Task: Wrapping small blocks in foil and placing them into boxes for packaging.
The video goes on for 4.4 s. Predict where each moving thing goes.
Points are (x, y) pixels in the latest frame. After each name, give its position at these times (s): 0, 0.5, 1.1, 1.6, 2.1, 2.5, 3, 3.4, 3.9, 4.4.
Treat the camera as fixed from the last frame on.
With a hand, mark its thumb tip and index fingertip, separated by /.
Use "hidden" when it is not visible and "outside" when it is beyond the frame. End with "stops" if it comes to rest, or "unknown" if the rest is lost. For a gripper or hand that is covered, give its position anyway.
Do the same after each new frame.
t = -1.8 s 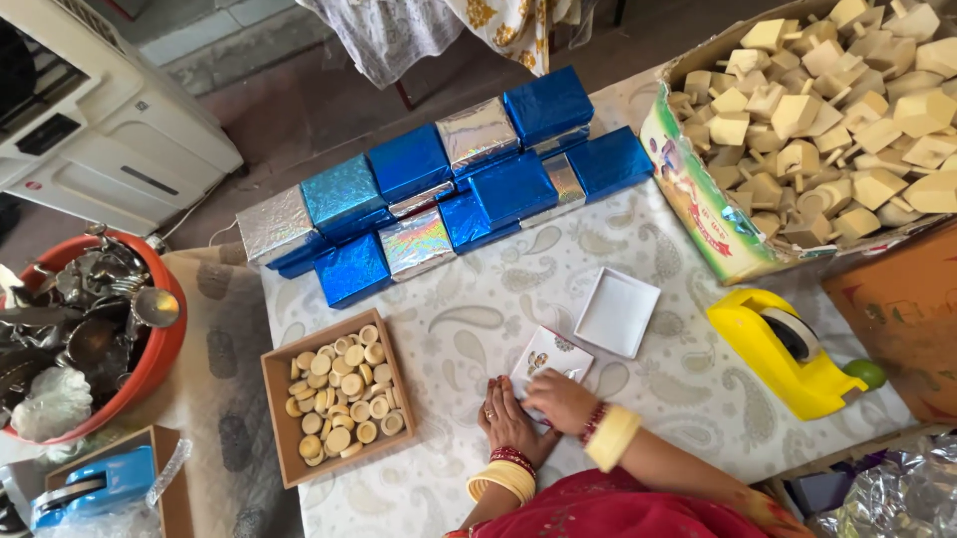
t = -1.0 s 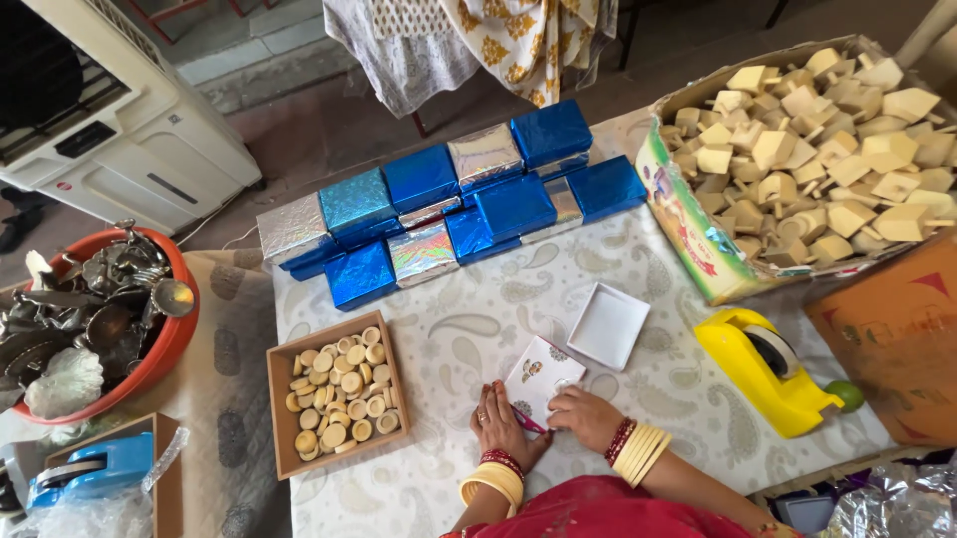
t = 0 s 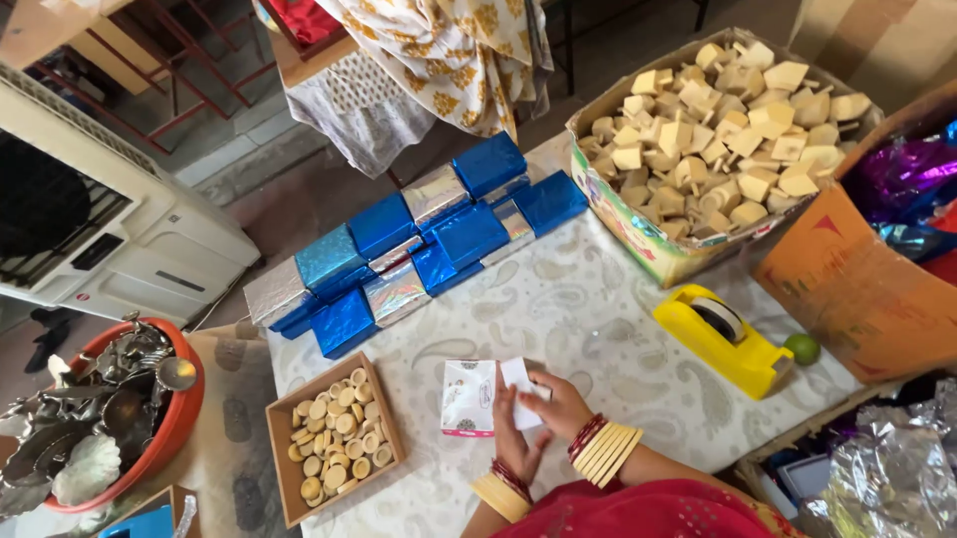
plain white box base: (519, 393) (517, 375) (518, 391) (529, 389) (520, 395) (557, 376) (521, 341) (512, 346) (515, 338) (516, 336)
small white wiping cloth: hidden hidden hidden hidden (572, 401) (623, 367) (537, 337) (511, 315) (497, 329) (506, 344)
left hand: (552, 430)/(510, 385) (511, 392)/(516, 371) (516, 398)/(506, 365) (540, 426)/(536, 388) (497, 406)/(488, 377) (537, 406)/(528, 386) (495, 361)/(485, 357) (516, 382)/(490, 351) stops
right hand: (524, 399)/(524, 380) (533, 413)/(519, 406) (526, 395)/(510, 380) (537, 422)/(527, 402) (576, 398)/(554, 386) (623, 378)/(612, 363) (551, 343)/(537, 327) (520, 339)/(501, 325) (510, 346)/(495, 335) (521, 355)/(503, 348)

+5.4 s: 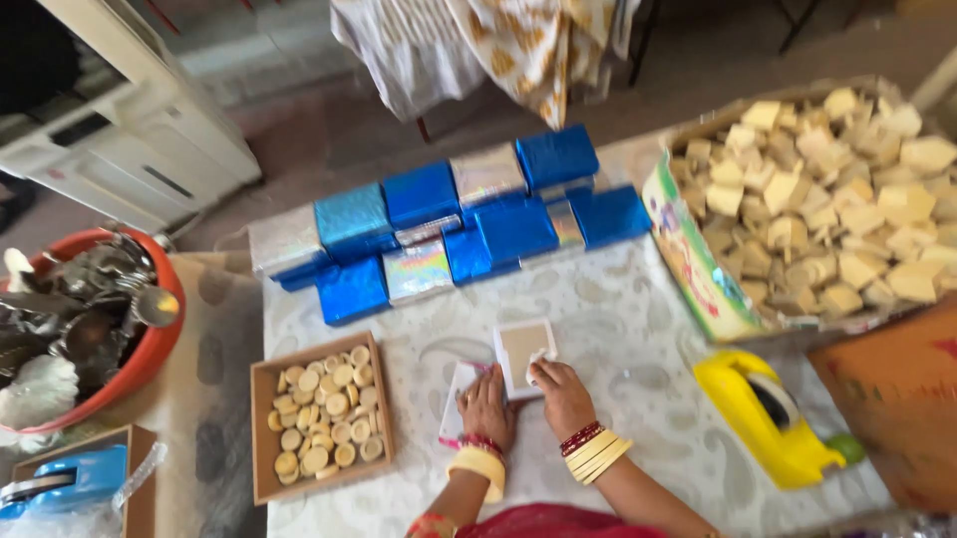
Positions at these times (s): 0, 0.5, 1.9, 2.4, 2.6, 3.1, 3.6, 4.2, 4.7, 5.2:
plain white box base: (525, 356) (526, 357) (546, 366) (565, 391) (562, 410) (553, 434) (561, 461) (551, 450) (575, 432) (577, 421)
small white wiping cloth: (538, 366) (545, 354) (590, 392) (556, 406) (569, 377) (548, 400) (562, 407) (583, 393) (601, 381) hidden
left hand: (520, 403)/(495, 368) (520, 404)/(498, 371) (550, 381)/(516, 361) (572, 430)/(555, 386) (573, 439)/(550, 398) (516, 415)/(546, 407) (558, 447)/(562, 432) (536, 455)/(537, 441) (542, 464)/(542, 426) (589, 475)/(535, 412)
right hand: (549, 388)/(533, 364) (551, 372)/(538, 351) (604, 396)/(594, 374) (568, 435)/(551, 421) (581, 400)/(567, 387) (570, 417)/(554, 408) (573, 403)/(562, 399) (579, 417)/(568, 417) (607, 398)/(607, 385) (562, 425)/(552, 418)

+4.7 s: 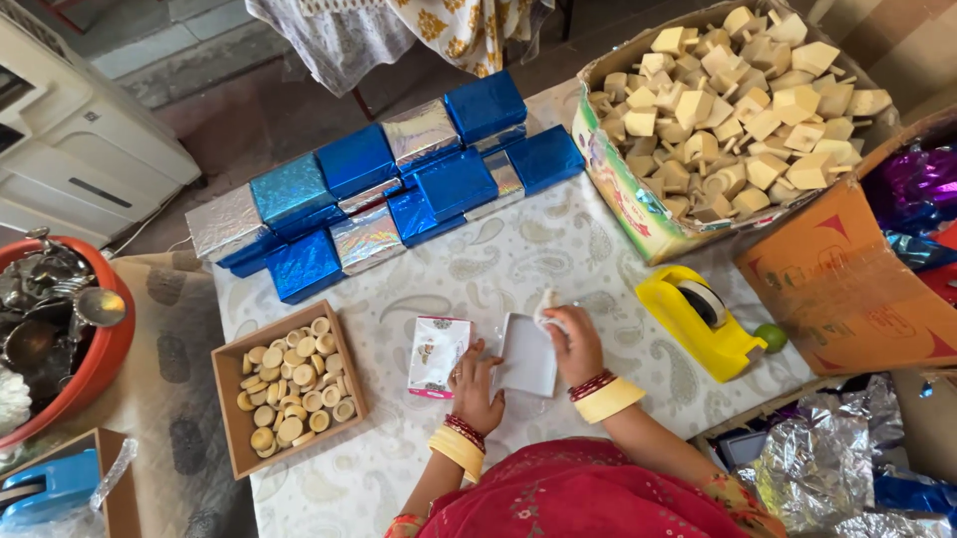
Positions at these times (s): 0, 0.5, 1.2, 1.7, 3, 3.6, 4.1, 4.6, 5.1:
printed white box lid with pink edge: (438, 356) (438, 356) (438, 356) (438, 356) (483, 349) (484, 345) (490, 340) (484, 353) (505, 353)
plain white box base: (526, 356) (527, 345) (528, 355) (537, 355) (558, 274) stops
small white wiping cloth: (547, 308) hidden hidden hidden (516, 359) (498, 339) (504, 338) (509, 336) (542, 335)
left hand: (503, 395)/(499, 360) (548, 400)/(493, 351) (541, 401)/(494, 348) (542, 403)/(488, 345) (506, 397)/(458, 347) (505, 394)/(455, 353) (507, 402)/(449, 352) (502, 398)/(461, 354) (453, 358)/(469, 350)
right hand: (554, 323)/(553, 311) (520, 360)/(510, 355) (535, 347)/(538, 345) (528, 392)/(521, 377) (518, 355)/(513, 345) (505, 357)/(495, 355) (476, 386)/(472, 382) (522, 351)/(509, 346) (556, 328)/(546, 316)

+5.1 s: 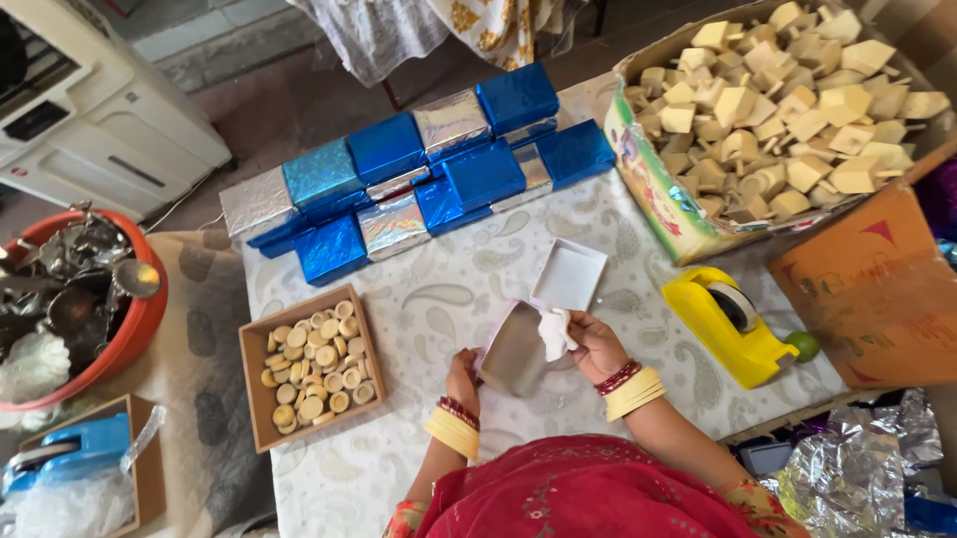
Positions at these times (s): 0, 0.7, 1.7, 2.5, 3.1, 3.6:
printed white box lid with pink edge: (517, 350) (522, 374) (520, 359) (541, 264) stops
small white wiping cloth: (555, 333) (510, 335) (599, 352) (599, 350) (593, 347) (604, 344)
left hand: (465, 353)/(481, 346) (536, 413)/(494, 364) (517, 401)/(502, 387) (537, 309)/(511, 271) (478, 353)/(440, 332) (474, 355)/(444, 334)
right hand: (569, 326)/(559, 314) (515, 362)/(508, 357) (601, 352)/(598, 338) (606, 367)/(599, 345) (605, 364)/(605, 334) (652, 220)/(678, 193)

